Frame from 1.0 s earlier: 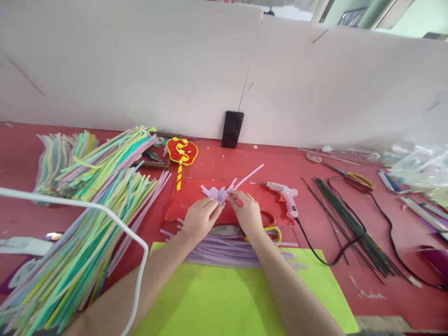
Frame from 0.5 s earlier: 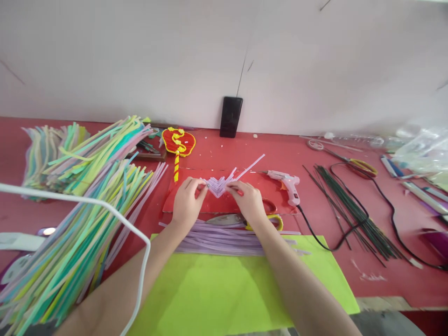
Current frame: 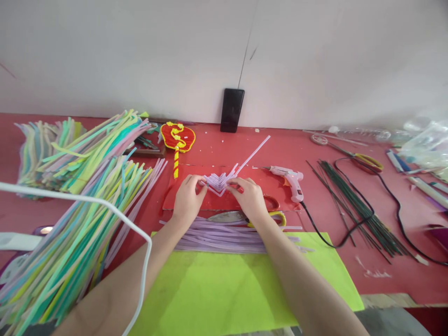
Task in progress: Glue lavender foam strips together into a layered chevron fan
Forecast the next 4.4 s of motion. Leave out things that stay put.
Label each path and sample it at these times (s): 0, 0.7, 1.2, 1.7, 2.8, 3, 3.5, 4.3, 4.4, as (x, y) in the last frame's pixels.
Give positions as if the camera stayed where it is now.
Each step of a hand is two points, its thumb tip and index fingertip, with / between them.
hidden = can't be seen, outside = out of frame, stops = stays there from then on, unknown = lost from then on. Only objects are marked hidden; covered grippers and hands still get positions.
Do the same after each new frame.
left hand: (204, 186)/(206, 183) (209, 190)/(209, 180) (213, 191)/(212, 182) (214, 191)/(214, 180) (228, 210)/(223, 189) stops

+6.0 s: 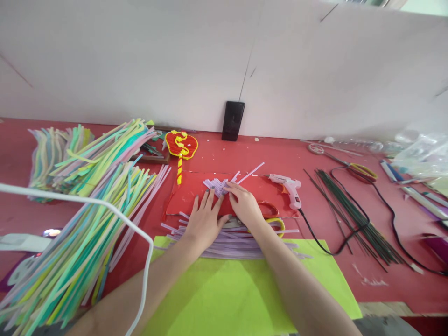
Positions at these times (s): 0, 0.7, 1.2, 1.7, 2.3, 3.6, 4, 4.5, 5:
right hand: (232, 194)/(221, 188) (232, 194)/(221, 188) (232, 194)/(221, 188) (232, 196)/(222, 188) (234, 197)/(222, 187) (244, 198)/(231, 190) (244, 199)/(230, 190) (243, 199)/(230, 190) (228, 201)/(224, 186)

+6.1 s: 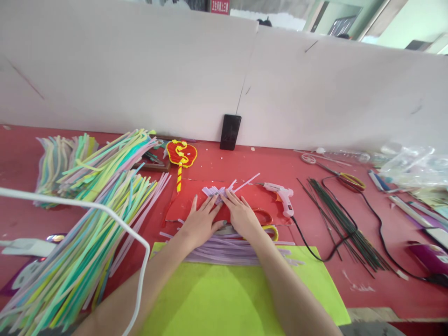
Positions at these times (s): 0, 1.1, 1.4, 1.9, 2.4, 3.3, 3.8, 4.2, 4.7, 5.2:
left hand: (224, 220)/(224, 202) (213, 206)/(217, 201) (216, 206)/(218, 205) (220, 204)/(221, 204) (221, 207)/(223, 206) (220, 209)/(224, 206) stops
right hand: (235, 212)/(221, 195) (235, 210)/(221, 194) (235, 210)/(221, 195) (239, 191)/(234, 198) (231, 195)/(228, 204) stops

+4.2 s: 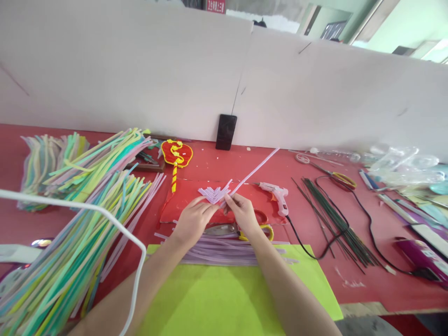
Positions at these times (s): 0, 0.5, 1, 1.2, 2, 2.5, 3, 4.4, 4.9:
left hand: (213, 210)/(221, 209) (217, 211)/(221, 210) (215, 211)/(219, 211) (218, 212)/(220, 209) (219, 214)/(220, 219) (217, 212)/(221, 213) (219, 213)/(219, 213) (224, 223)/(224, 224) (216, 210)/(220, 210)

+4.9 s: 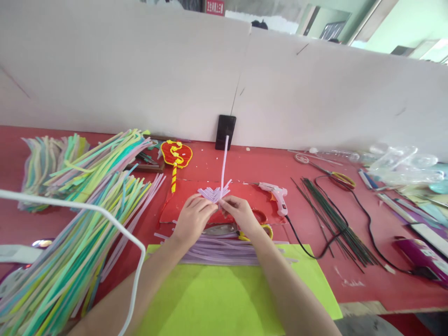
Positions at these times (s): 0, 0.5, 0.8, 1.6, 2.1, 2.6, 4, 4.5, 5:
left hand: (216, 210)/(219, 210) (209, 199)/(210, 203) (214, 201)/(212, 209) (221, 206)/(216, 216) (220, 205)/(217, 214) (215, 210)/(216, 213) (212, 210)/(214, 216) (217, 208)/(215, 217) (219, 207)/(218, 217)

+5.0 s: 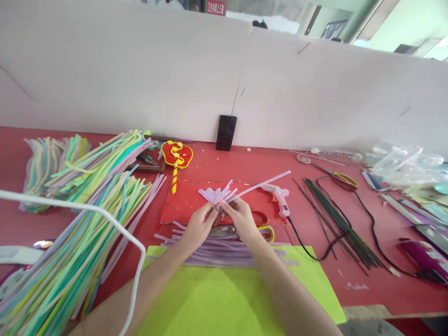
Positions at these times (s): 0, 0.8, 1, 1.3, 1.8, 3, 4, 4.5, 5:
left hand: (219, 208)/(218, 218) (218, 209)/(218, 211) (216, 208)/(215, 213) (220, 212)/(219, 212) (208, 198)/(205, 200) (206, 207)/(209, 201) (221, 228)/(213, 210) (220, 227)/(214, 210) (220, 225)/(213, 206)
right hand: (221, 201)/(221, 206) (218, 203)/(218, 207) (224, 198)/(223, 201) (228, 195)/(229, 203) (233, 191)/(232, 201) (228, 193)/(230, 199) (228, 195)/(230, 194) (229, 198)/(227, 196) (229, 198)/(226, 196)

